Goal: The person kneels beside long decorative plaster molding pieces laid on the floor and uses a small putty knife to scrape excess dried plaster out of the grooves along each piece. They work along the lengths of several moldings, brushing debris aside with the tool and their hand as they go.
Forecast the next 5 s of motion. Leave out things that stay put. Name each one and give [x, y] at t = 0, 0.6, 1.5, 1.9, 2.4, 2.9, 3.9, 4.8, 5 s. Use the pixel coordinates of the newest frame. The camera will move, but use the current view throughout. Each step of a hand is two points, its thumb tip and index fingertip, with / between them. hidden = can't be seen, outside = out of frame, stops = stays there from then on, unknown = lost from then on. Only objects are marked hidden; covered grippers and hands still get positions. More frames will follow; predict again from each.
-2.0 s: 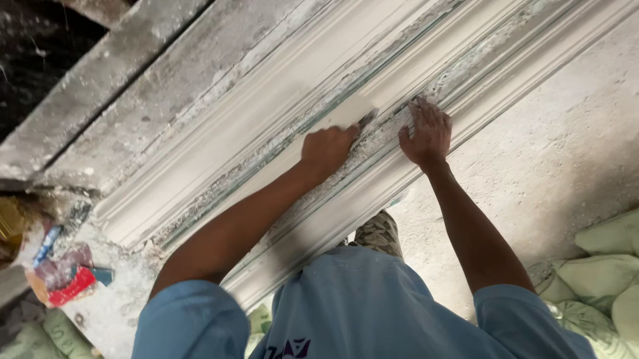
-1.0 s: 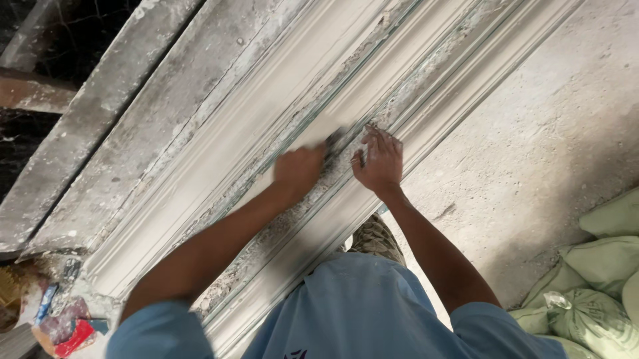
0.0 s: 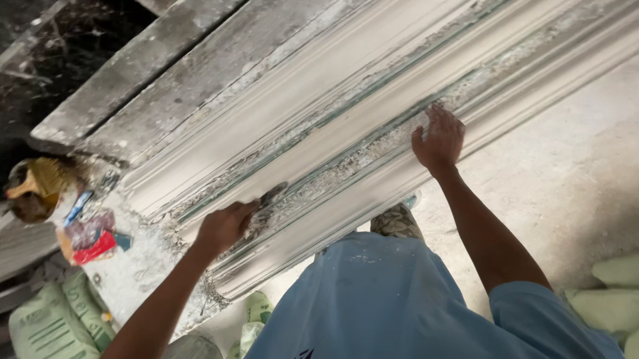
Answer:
small putty knife with purple handle: [266, 198] [460, 71] [483, 64] [529, 33] [518, 42] [506, 47] outside outside outside
left hand: [248, 216]/[254, 203] [437, 83]/[442, 74] [469, 79]/[476, 67] [504, 50]/[510, 41] [503, 60]/[510, 49] [492, 58]/[496, 45] outside outside outside
right hand: [420, 127]/[428, 108] [502, 82]/[501, 77] [558, 41]/[569, 15] [563, 45]/[575, 16] [563, 44]/[580, 12] [555, 48]/[579, 16] outside outside outside

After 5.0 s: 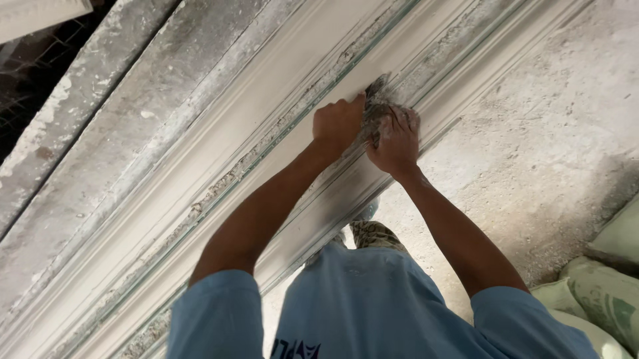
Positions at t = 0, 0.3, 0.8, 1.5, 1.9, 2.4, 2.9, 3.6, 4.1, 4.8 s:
small putty knife with purple handle: [368, 93] [316, 144] [379, 84] [372, 90] [272, 204] [286, 189] [414, 69] [403, 87] [412, 73] [413, 74]
left hand: [348, 115]/[355, 100] [298, 168]/[307, 146] [363, 107]/[370, 87] [351, 110]/[353, 102] [256, 228]/[262, 205] [272, 207]/[279, 186] [405, 79]/[405, 71] [395, 108]/[399, 85] [406, 94]/[409, 84] [417, 89]/[419, 78]
right hand: [370, 137]/[384, 115] [368, 136]/[377, 123] [371, 137]/[381, 117] [377, 133]/[381, 116] [385, 124]/[384, 110] [383, 120]/[387, 98] [449, 74]/[452, 65] [485, 25]/[484, 0] [486, 29]/[489, 2] [482, 22]/outside

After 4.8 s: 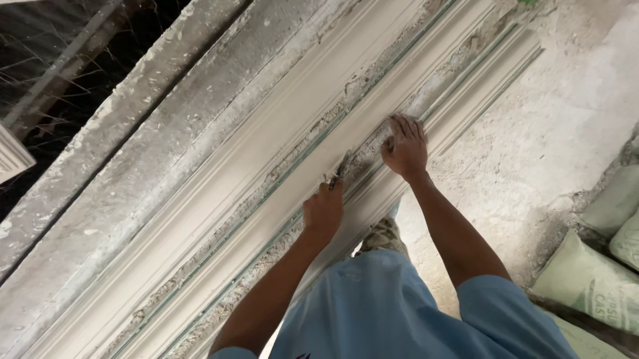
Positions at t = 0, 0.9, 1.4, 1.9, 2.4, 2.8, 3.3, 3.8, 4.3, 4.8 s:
small putty knife with purple handle: [336, 176] [349, 162] [400, 119] [446, 71] [458, 57] [465, 50] [451, 60] [343, 184] [353, 179] [336, 322]
left hand: [340, 189]/[342, 178] [353, 178]/[354, 166] [404, 131]/[400, 120] [454, 81]/[447, 75] [468, 70]/[459, 66] [468, 67]/[458, 59] [454, 78]/[456, 58] [343, 205]/[340, 187] [346, 201]/[350, 178] [344, 313]/[337, 318]
right hand: [386, 138]/[389, 114] [449, 72]/[453, 45] [460, 58]/[465, 34] [475, 53]/[481, 26] [489, 44]/[484, 41] [482, 42]/[492, 37] [483, 50]/[484, 37] [491, 48]/[482, 36] [484, 39]/[476, 33] [368, 177]/[364, 179]

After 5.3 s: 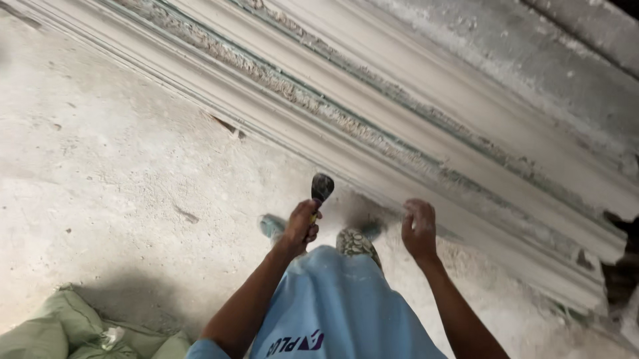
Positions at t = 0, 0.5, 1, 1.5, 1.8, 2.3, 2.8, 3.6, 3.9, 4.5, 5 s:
small putty knife with purple handle: [318, 198] [297, 167] [225, 183] [158, 175] [83, 80] outside outside outside outside outside outside
left hand: [313, 201]/[318, 202] [306, 169]/[309, 173] [226, 195]/[226, 183] [160, 176]/[166, 177] [96, 90]/[110, 99] outside outside outside outside outside outside
right hand: [409, 213]/[407, 206] [381, 186]/[402, 168] [337, 163]/[341, 147] [186, 154]/[191, 150] [101, 113]/[89, 80] outside outside outside [16, 14]/outside [120, 70]/[171, 77] [113, 64]/[171, 88]

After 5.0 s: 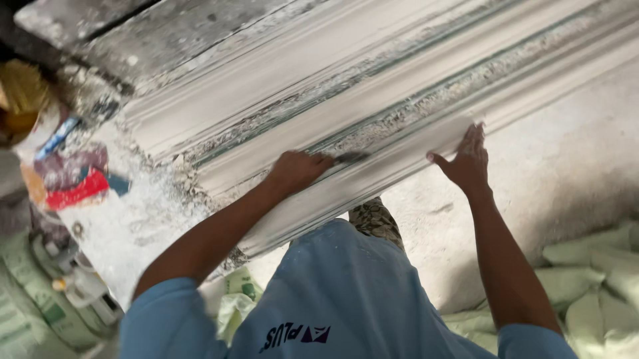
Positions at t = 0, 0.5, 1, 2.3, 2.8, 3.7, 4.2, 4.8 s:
small putty knife with purple handle: [338, 159] [297, 181] [370, 143] [489, 75] [500, 69] [585, 37] [546, 53] [558, 40]
left hand: [317, 168]/[328, 160] [278, 188]/[293, 176] [357, 151]/[360, 143] [480, 84]/[478, 69] [478, 75]/[489, 62] [562, 48]/[562, 46] [525, 54]/[543, 46] [542, 45]/[559, 32]
right hand: [426, 156]/[475, 123] [426, 159]/[475, 128] [423, 159]/[474, 127] [530, 97]/[573, 75] [529, 101]/[571, 79] [599, 71]/outside [634, 54]/outside outside

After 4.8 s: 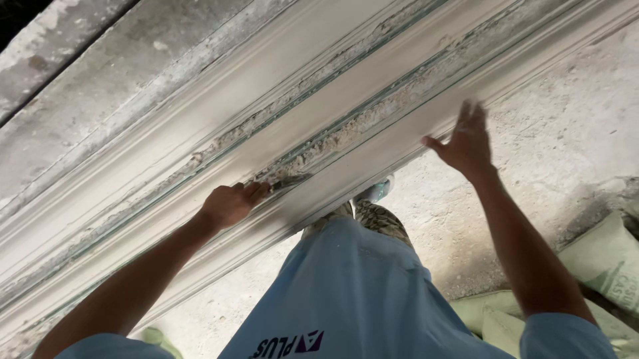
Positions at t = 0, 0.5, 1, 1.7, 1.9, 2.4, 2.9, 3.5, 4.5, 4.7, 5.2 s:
small putty knife with purple handle: [278, 184] [327, 153] [416, 94] [488, 40] [439, 76] [557, 3] outside outside [587, 21] [552, 47] [269, 221]
left hand: [257, 193]/[275, 178] [306, 160]/[319, 148] [396, 98]/[404, 93] [470, 46]/[480, 38] [417, 87]/[426, 74] [531, 14]/outside outside outside [576, 39]/[583, 19] [534, 66]/[540, 48] [287, 225]/[268, 228]
right hand: [419, 140]/[465, 100] [416, 146]/[467, 106] [422, 144]/[466, 108] [564, 60]/[610, 23] [586, 34]/outside [586, 33]/outside [578, 38]/outside [575, 46]/[634, 5] [564, 83]/[587, 69] [542, 98]/[541, 91] [305, 199]/[303, 196]

